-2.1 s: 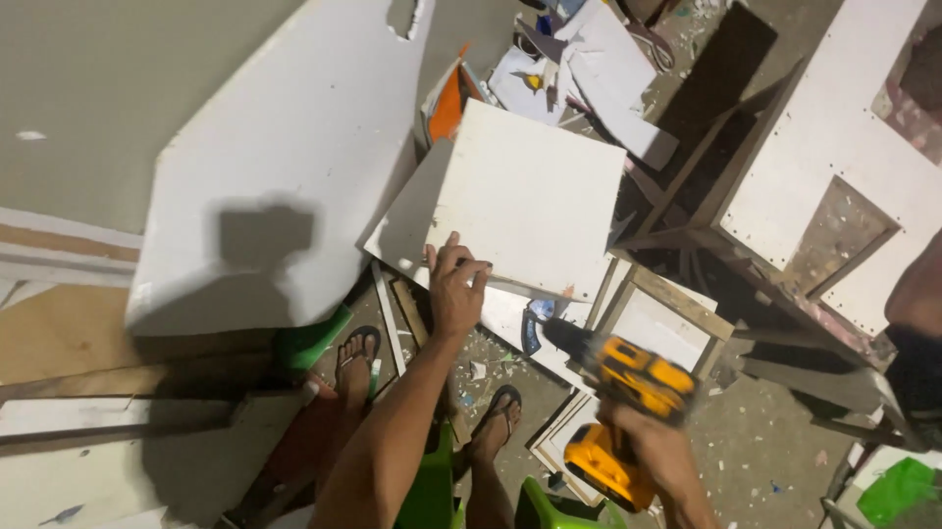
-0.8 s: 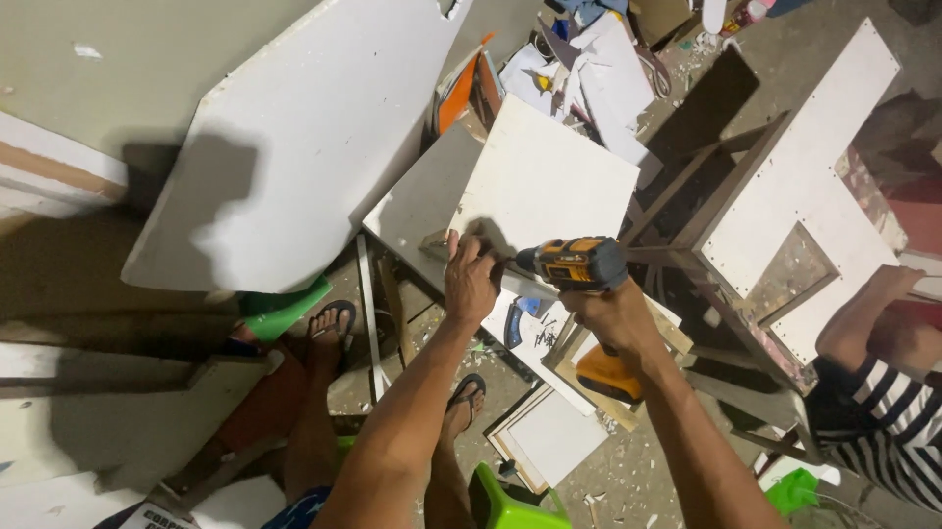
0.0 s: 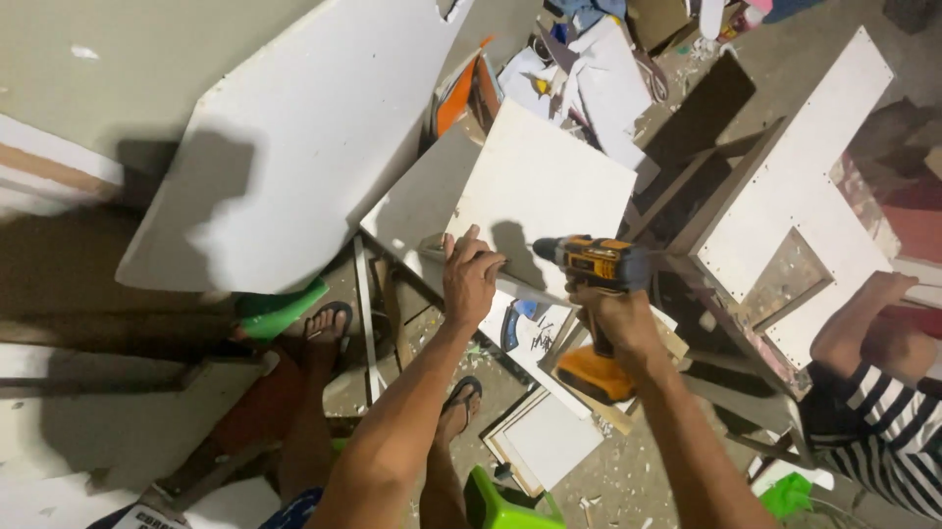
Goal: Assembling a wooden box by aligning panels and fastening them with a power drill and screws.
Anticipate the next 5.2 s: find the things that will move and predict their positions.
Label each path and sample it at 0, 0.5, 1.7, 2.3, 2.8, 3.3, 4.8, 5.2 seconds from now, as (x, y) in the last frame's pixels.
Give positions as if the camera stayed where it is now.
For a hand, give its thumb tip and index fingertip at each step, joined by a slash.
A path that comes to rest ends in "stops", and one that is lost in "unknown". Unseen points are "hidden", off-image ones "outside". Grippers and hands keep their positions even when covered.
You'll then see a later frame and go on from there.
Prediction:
yellow and black cordless drill: (598, 287) (530, 257) (564, 274) (601, 326) (589, 311) (589, 294) (589, 291) (590, 316)
right hand: (565, 287)/(571, 282) (495, 269)/(509, 249) (540, 282)/(554, 270) (575, 346)/(574, 337) (561, 321)/(567, 322) (560, 311)/(565, 303) (560, 341)/(573, 329) (557, 321)/(558, 312)

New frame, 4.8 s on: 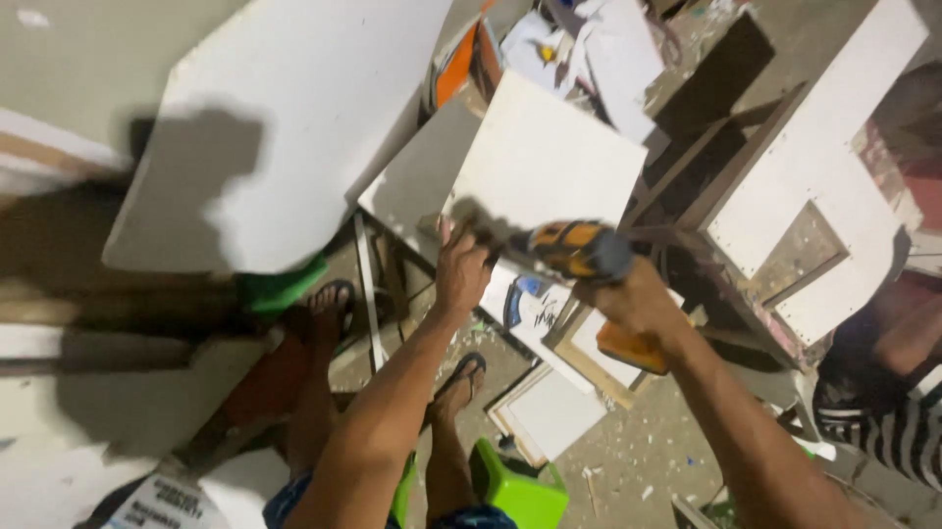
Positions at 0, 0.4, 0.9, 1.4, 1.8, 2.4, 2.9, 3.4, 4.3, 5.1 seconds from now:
yellow and black cordless drill: (589, 272) (588, 298) (596, 299) (596, 298) (594, 298) (594, 292) (580, 276) (576, 271) (568, 275) (567, 270)
left hand: (498, 256)/(498, 250) (492, 252)/(498, 246) (499, 247)/(499, 243) (497, 247)/(501, 241) (501, 249)/(504, 246) (491, 257)/(485, 267) (493, 259)/(496, 262) (490, 259)/(493, 260) (505, 258)/(502, 256) (505, 259)/(503, 257)
right hand: (557, 324)/(572, 312) (554, 303)/(555, 295) (566, 307)/(570, 305) (569, 309)/(573, 301) (570, 310)/(572, 303) (563, 303)/(567, 296) (568, 312)/(583, 286) (546, 297)/(563, 273) (551, 305)/(571, 293) (553, 295)/(565, 285)

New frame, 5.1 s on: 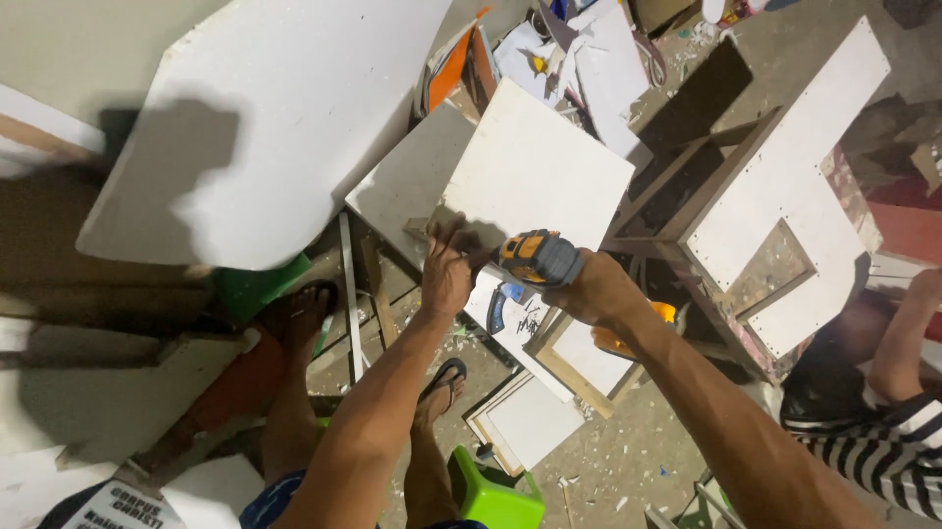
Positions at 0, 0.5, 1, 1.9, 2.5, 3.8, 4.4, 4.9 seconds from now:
yellow and black cordless drill: (556, 272) (560, 268) (553, 262) (552, 252) (548, 250) (549, 249) (710, 333) (619, 382)
white plywood panel with attached wooden frame: (533, 176) (537, 176) (534, 178) (529, 175) (531, 173) (534, 173) (537, 190) (555, 191)
left hand: (494, 261)/(491, 259) (492, 262)/(493, 258) (487, 261)/(485, 262) (487, 260)/(475, 217) (488, 258)/(474, 214) (491, 254)/(478, 208) (495, 255)/(481, 218) (500, 235)/(452, 183)
right hand: (542, 296)/(553, 287) (543, 293)/(552, 278) (541, 288)/(549, 272) (532, 282)/(547, 257) (526, 282)/(544, 256) (529, 280)/(544, 252) (677, 330)/(678, 311) (610, 391)/(632, 371)

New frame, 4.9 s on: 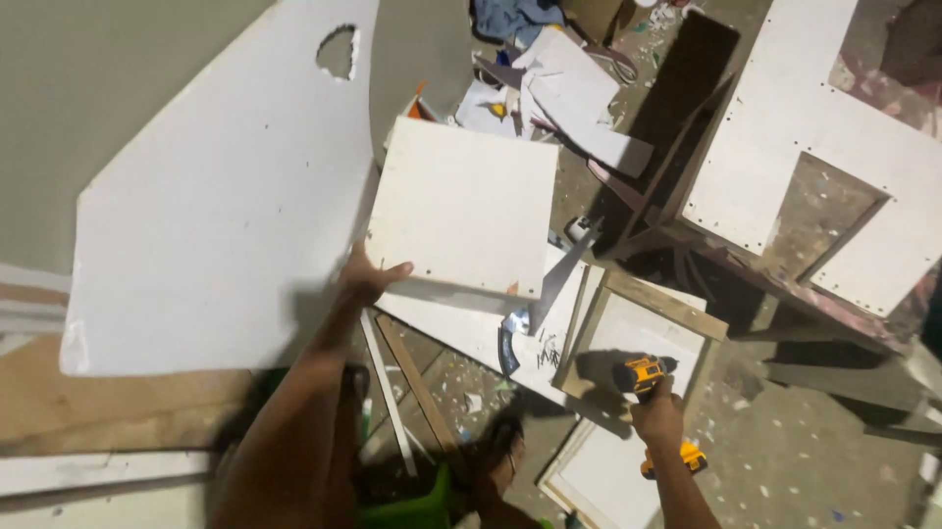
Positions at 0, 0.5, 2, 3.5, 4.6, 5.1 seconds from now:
yellow and black cordless drill: (651, 394) (634, 381) (639, 395) (453, 390) outside hidden
white plywood panel with attached wooden frame: (462, 209) (463, 228) (455, 246) (448, 354) (449, 326) (448, 288)
left hand: (412, 266)/(366, 234) (373, 265)/(377, 265) (377, 265)/(389, 273) (400, 388)/(395, 347) (392, 350)/(400, 315) (384, 302)/(387, 287)
right hand: (639, 406)/(662, 377) (632, 391)/(649, 376) (526, 378)/(548, 352) (430, 339)/(443, 339) (658, 494)/(665, 504) unknown

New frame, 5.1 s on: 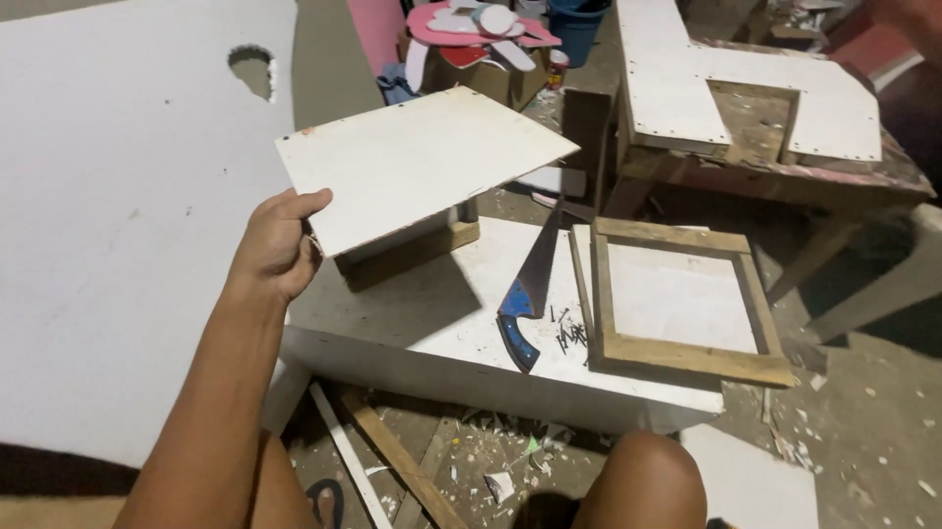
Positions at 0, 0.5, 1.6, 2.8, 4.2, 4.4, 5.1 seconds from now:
white plywood panel with attached wooden frame: (412, 166) (411, 149) (400, 147) (397, 137) (420, 160) (432, 158) (393, 151)
square wooden frame with white backing: (683, 300) (683, 300) (664, 217) (412, 259) (411, 253) (421, 252) (429, 275)
left hand: (327, 194)/(329, 188) (315, 161)/(318, 158) (316, 154)/(313, 150) (301, 144)/(301, 155) (224, 194)/(251, 200) (341, 231)/(302, 221) (366, 269)/(349, 274)

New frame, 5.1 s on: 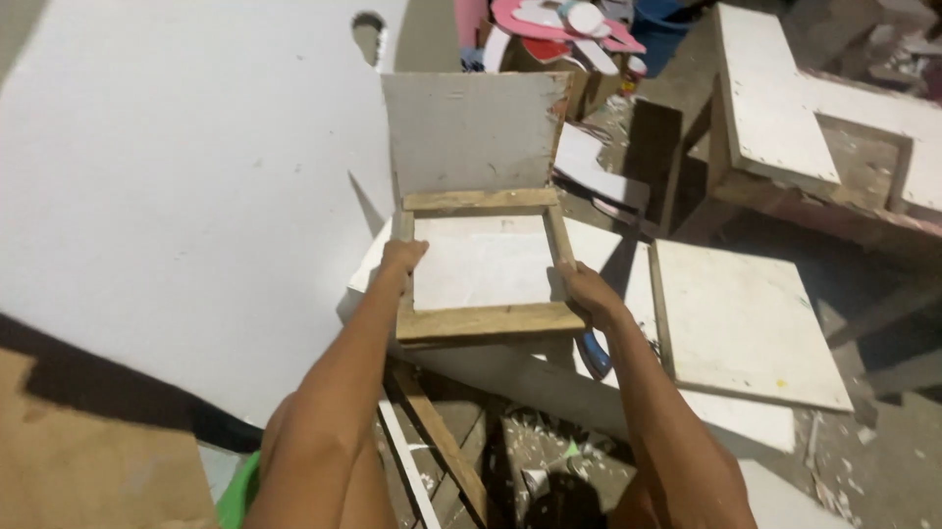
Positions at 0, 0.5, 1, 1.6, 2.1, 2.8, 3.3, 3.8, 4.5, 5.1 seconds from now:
white plywood panel with attached wooden frame: (475, 135) (494, 149) (498, 148) (492, 146) (588, 52) (606, 65) (450, 67) (423, 91) (488, 91) (492, 74)
square wooden frame with white backing: (484, 262) (489, 268) (494, 264) (488, 264) (518, 201) (521, 188) (473, 198) (474, 198) (487, 215) (499, 231)
left hand: (423, 247)/(404, 248) (428, 258)/(408, 250) (442, 256)/(420, 241) (428, 255)/(413, 256) (457, 195)/(429, 173) (446, 192)/(423, 152) (392, 193)/(389, 168) (384, 203)/(384, 176) (376, 171)/(405, 173) (383, 183)/(401, 190)
right hand: (561, 261)/(564, 267) (558, 272)/(568, 279) (562, 267)/(567, 259) (555, 265)/(565, 258) (583, 227)/(590, 216) (597, 214)/(596, 197) (561, 226)/(583, 202) (561, 229)/(589, 199) (568, 220)/(589, 199) (585, 225)/(596, 218)

